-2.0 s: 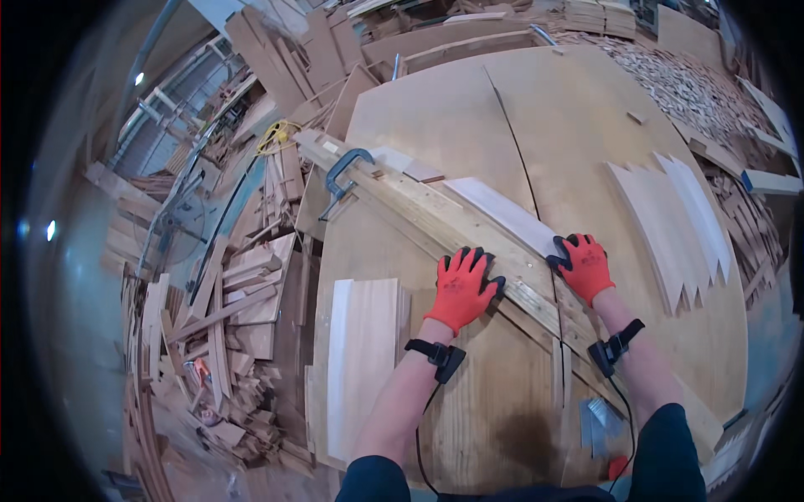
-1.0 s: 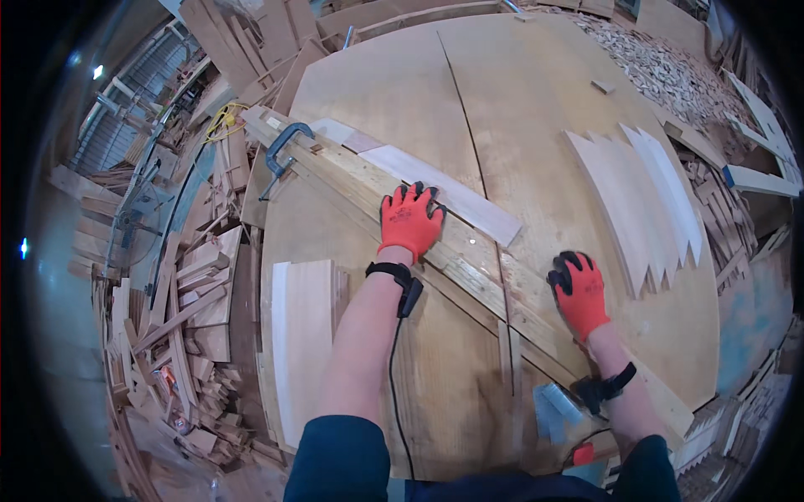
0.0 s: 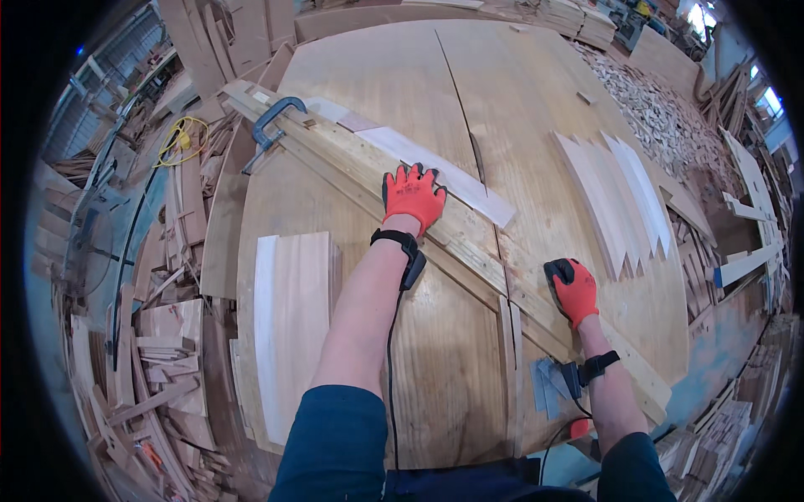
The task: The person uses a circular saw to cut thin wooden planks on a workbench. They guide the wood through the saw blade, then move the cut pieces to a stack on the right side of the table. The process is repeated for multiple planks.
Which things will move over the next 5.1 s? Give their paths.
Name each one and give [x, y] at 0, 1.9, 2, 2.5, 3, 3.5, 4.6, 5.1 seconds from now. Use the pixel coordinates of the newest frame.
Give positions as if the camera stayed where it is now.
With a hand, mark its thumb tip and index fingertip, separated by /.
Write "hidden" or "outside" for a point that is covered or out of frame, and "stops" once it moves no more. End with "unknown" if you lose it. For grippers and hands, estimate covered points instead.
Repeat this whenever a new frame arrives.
whitish thin wooden plank: [440, 169] [452, 226] [451, 228] [426, 229] [437, 223] [637, 232] [646, 258] [647, 264]
pinkish thin wooden plank: [313, 320] [313, 320] [313, 320] [313, 320] [299, 389] [276, 383] [267, 376] [334, 364]
left hand: [441, 189]/[430, 169] [436, 238]/[425, 224] [437, 238]/[426, 224] [432, 271]/[419, 240] [319, 405]/[259, 367] [305, 401]/[268, 365] [305, 384]/[283, 369] [412, 387]/[427, 361]
right hand: [554, 272]/[560, 263] [510, 276]/[528, 258] [511, 275]/[529, 257] [530, 207]/[538, 174] [485, 261]/[488, 223] [632, 284]/[641, 259] [635, 288]/[652, 273] [564, 369]/[587, 323]

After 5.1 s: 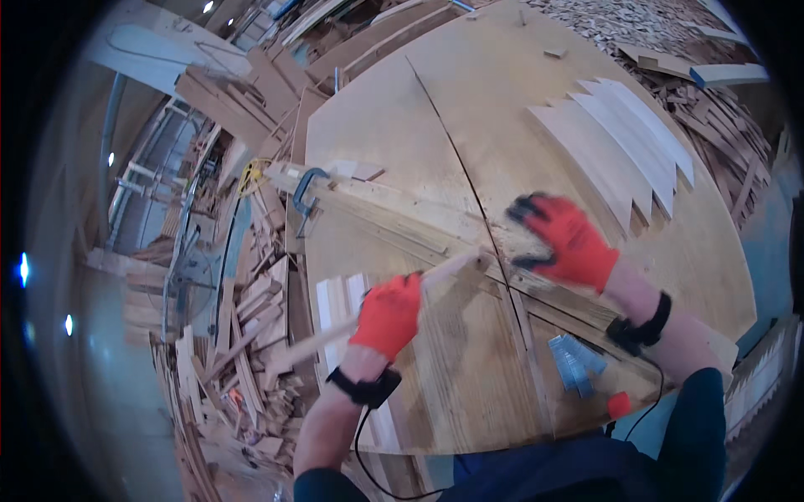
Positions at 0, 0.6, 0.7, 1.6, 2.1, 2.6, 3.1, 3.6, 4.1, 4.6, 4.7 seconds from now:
pinkish thin wooden plank: [377, 314] [549, 218] [545, 220] [548, 220] [548, 214] [552, 203] [564, 197] [575, 202] [566, 188] [575, 196] [580, 201]
left hand: [407, 300]/[414, 279] [427, 281]/[407, 264] [424, 287]/[402, 272] [424, 274]/[403, 262] [431, 267]/[410, 256] [438, 260]/[417, 250] [449, 258]/[428, 249] [460, 262]/[439, 253] [458, 274]/[436, 262] [500, 200]/[478, 189] [515, 203]/[493, 195]
right hand: [527, 257]/[523, 208] [592, 240]/[592, 219] [581, 242]/[580, 216] [552, 238]/[550, 216] [553, 233]/[552, 213] [559, 220]/[558, 200] [568, 213]/[562, 194] [578, 218]/[578, 198] [565, 207]/[570, 185] [599, 246]/[612, 215] [612, 262]/[626, 230]

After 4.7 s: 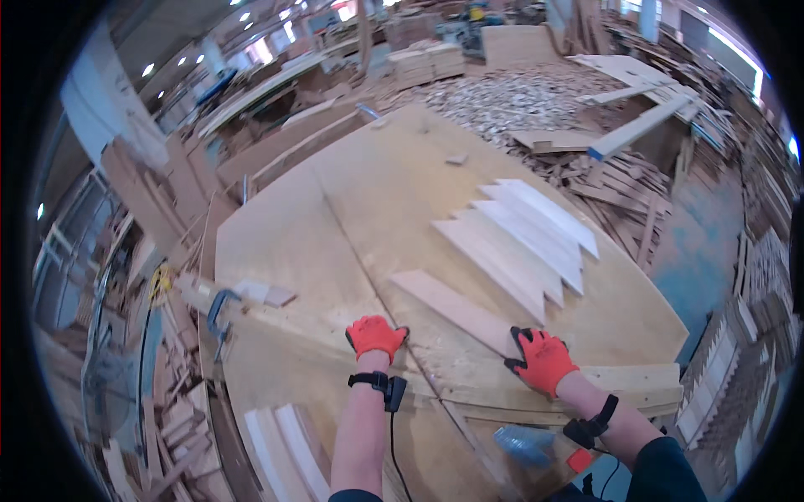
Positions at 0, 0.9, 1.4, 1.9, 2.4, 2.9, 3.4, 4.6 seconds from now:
pinkish thin wooden plank: [467, 316] [451, 325] [354, 329] [341, 322] [344, 309] [325, 255] [309, 227] [325, 247]
left hand: [402, 330]/[378, 324] [384, 368]/[360, 343] [364, 350]/[344, 330] [359, 343]/[351, 330] [346, 324]/[339, 314] [329, 271]/[324, 262] [321, 242]/[316, 234] [321, 261]/[318, 256]
right hand: [511, 365]/[519, 332] [496, 365]/[498, 333] [433, 345]/[421, 331] [412, 343]/[401, 330] [468, 354]/[466, 336] [432, 294]/[440, 283] [412, 255]/[417, 246] [413, 280]/[424, 278]

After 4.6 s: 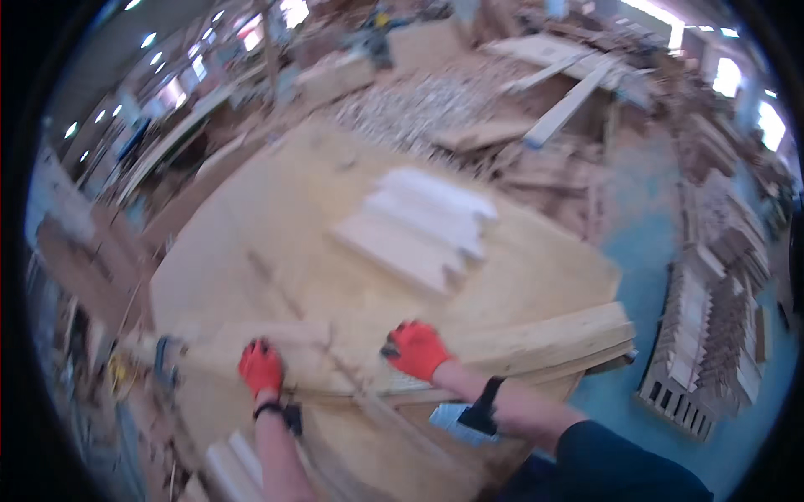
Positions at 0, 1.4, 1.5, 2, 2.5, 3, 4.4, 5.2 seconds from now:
pinkish thin wooden plank: [274, 334] [312, 359] [313, 359] [385, 312] [520, 210] [524, 217] stops
pale tan thin wooden plank: [241, 467] outside outside outside [366, 492] [393, 435] [441, 333] [368, 249]
left hand: [275, 348]/[268, 340] outside outside outside outside/[368, 486] [444, 448]/[432, 412] [324, 435]/[300, 429] [265, 333]/[248, 330]
right hand: [392, 352]/[402, 344] [363, 375]/[349, 350] [362, 371]/[350, 350] [443, 326]/[426, 303] [562, 241]/[551, 226] [517, 347]/[499, 312] [451, 352]/[439, 333] [360, 254]/[353, 242]

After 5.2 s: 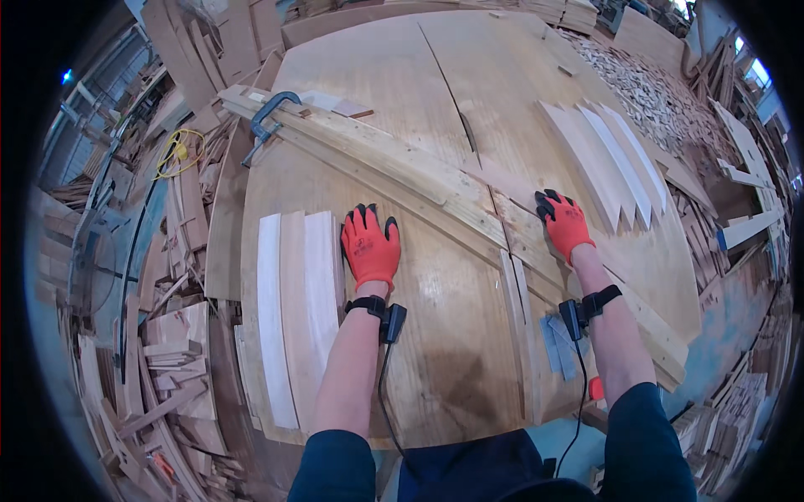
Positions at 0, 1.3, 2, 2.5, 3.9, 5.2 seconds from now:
pale tan thin wooden plank: [540, 207] [559, 295] [576, 375] [580, 398] [461, 325] [441, 185]
left hand: [390, 224]/[370, 207] [396, 326]/[372, 307] [513, 356]/[487, 332] [563, 479]/[570, 472] [450, 361]/[443, 333] [435, 214]/[425, 190]
right hand: [545, 215]/[543, 197] [565, 310]/[577, 287] [584, 432]/[610, 399] [587, 459]/[612, 432] [538, 369]/[542, 341] [542, 255]/[543, 242]

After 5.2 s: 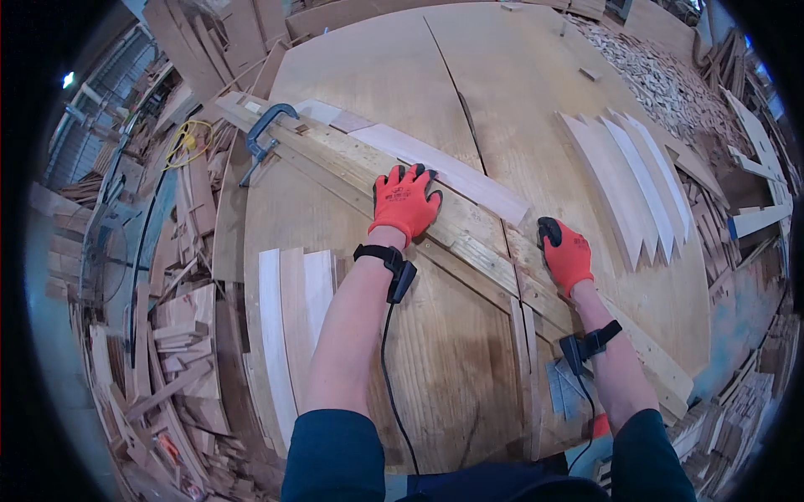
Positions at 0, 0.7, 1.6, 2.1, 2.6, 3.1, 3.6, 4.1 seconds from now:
pale tan thin wooden plank: [442, 167] [436, 114] [441, 133] [449, 131] [441, 106] [420, 103] [514, 91] [665, 138]
white thin wooden plank: [274, 345] [274, 345] [274, 345] [274, 345] [274, 345] [252, 306] [240, 280] [295, 243]
left hand: [436, 195]/[426, 172] [427, 136]/[420, 119] [428, 154]/[417, 137] [429, 156]/[419, 137] [380, 163]/[351, 130] [263, 310]/[231, 298] [252, 297]/[218, 281] [275, 250]/[274, 222]
right hand: [545, 234]/[546, 222] [526, 168]/[529, 159] [533, 186]/[537, 185] [518, 176]/[532, 157] [566, 69]/[564, 74] [466, 149]/[467, 122] [551, 147]/[546, 123] [677, 191]/[679, 174]

